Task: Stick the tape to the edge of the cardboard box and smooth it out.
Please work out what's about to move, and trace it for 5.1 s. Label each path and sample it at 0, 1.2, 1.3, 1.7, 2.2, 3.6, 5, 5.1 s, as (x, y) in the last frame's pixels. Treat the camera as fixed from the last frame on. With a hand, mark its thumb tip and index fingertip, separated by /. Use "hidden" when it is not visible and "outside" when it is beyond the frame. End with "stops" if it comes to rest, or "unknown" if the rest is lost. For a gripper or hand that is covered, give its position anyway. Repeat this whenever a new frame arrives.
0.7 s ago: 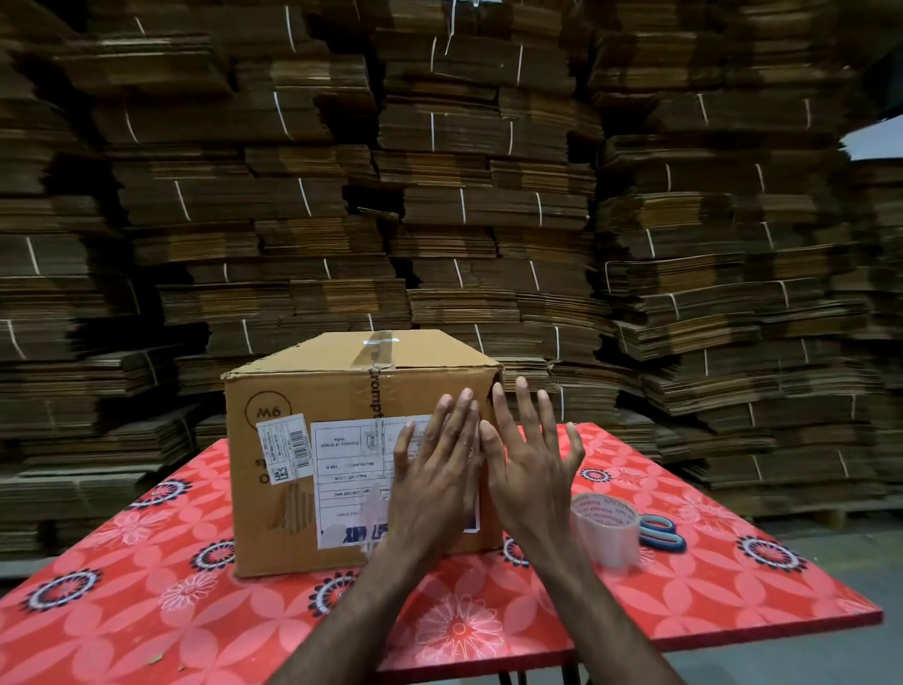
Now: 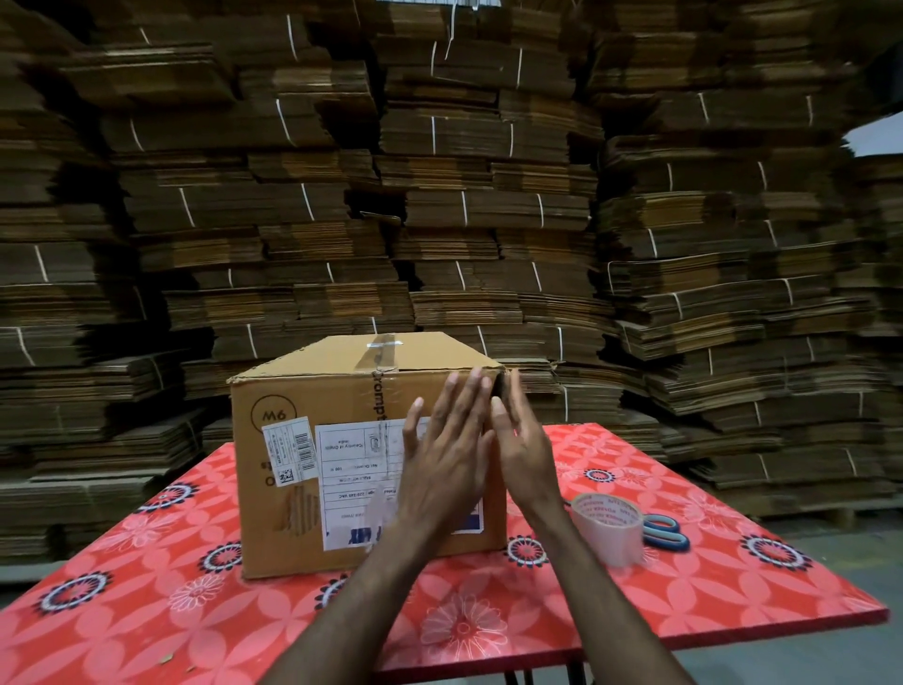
brown cardboard box with shipping labels: (371, 456) (321, 458) (319, 459) (312, 460) (350, 462) stops
left hand: (484, 431)/(479, 380) (437, 382)/(451, 369) (431, 382)/(442, 367) (416, 375)/(423, 364) (467, 371)/(472, 359) (473, 396)/(461, 324) (450, 449)/(431, 381) (418, 439)/(394, 378)
right hand: (492, 405)/(510, 372) (446, 415)/(456, 373) (441, 431)/(451, 389) (446, 424)/(447, 380) (480, 371)/(476, 356) (474, 363)/(480, 371) (477, 425)/(496, 384) (476, 416)/(499, 371)

